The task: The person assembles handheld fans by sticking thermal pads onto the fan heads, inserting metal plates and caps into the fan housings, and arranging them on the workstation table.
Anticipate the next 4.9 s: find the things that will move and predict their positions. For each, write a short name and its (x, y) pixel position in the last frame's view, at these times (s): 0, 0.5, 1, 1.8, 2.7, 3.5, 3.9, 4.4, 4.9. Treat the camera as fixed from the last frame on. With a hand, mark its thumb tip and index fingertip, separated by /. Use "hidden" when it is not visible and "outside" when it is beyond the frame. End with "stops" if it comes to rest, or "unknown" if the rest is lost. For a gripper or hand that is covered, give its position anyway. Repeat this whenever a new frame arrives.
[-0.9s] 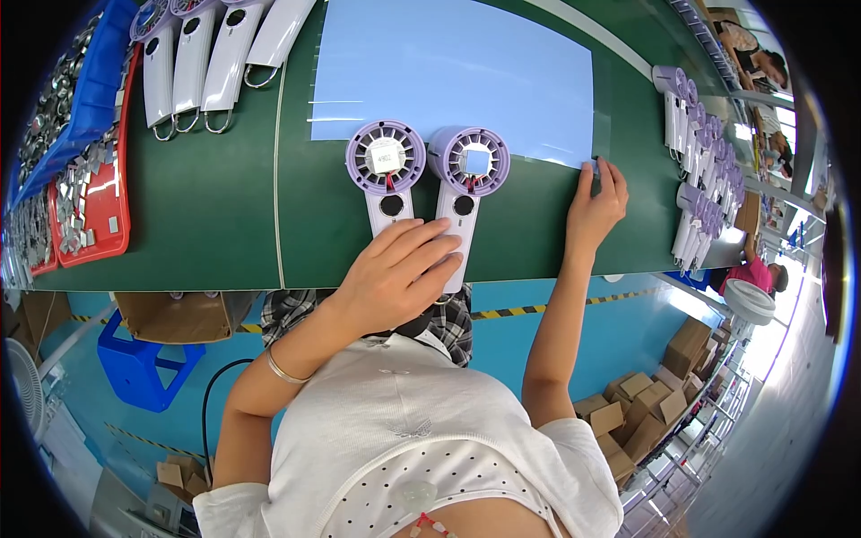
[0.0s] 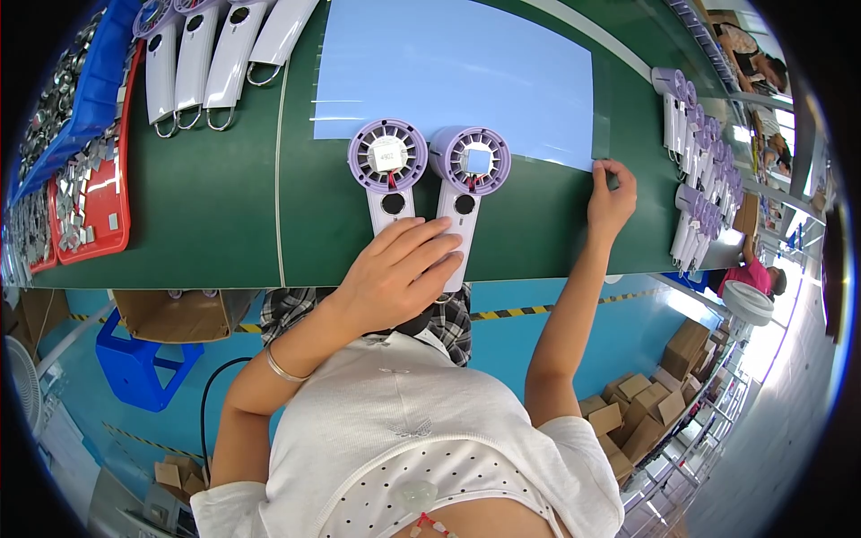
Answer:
small blue thermal pad: (588, 164) (595, 161) (557, 200) (443, 237) (399, 161) (405, 159) (400, 164) stops
left hand: (438, 272)/(452, 258) (439, 272)/(451, 257) (446, 282)/(461, 256) (429, 247)/(427, 227) (414, 198)/(380, 124) unknown
right hand: (598, 162)/(600, 164) (598, 166)/(598, 164) (570, 202)/(566, 203) (448, 244)/(450, 223) (408, 171)/(418, 167) (419, 159)/(428, 156) (416, 166)/(426, 162) (416, 163)/(425, 159) (417, 158)/(426, 159)

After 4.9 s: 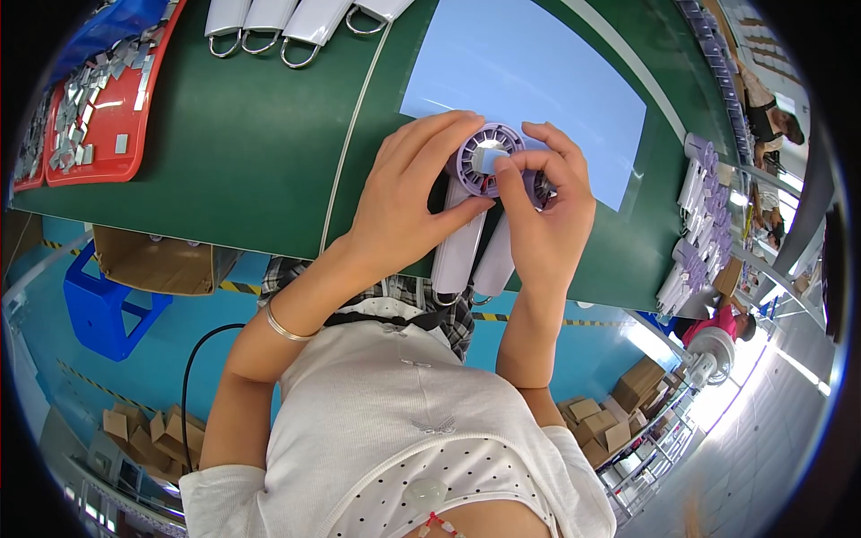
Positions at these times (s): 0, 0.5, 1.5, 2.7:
right hand: (498, 165)/(505, 168) (508, 174)/(539, 164) (477, 154)/(508, 162) (515, 219)/(532, 213)

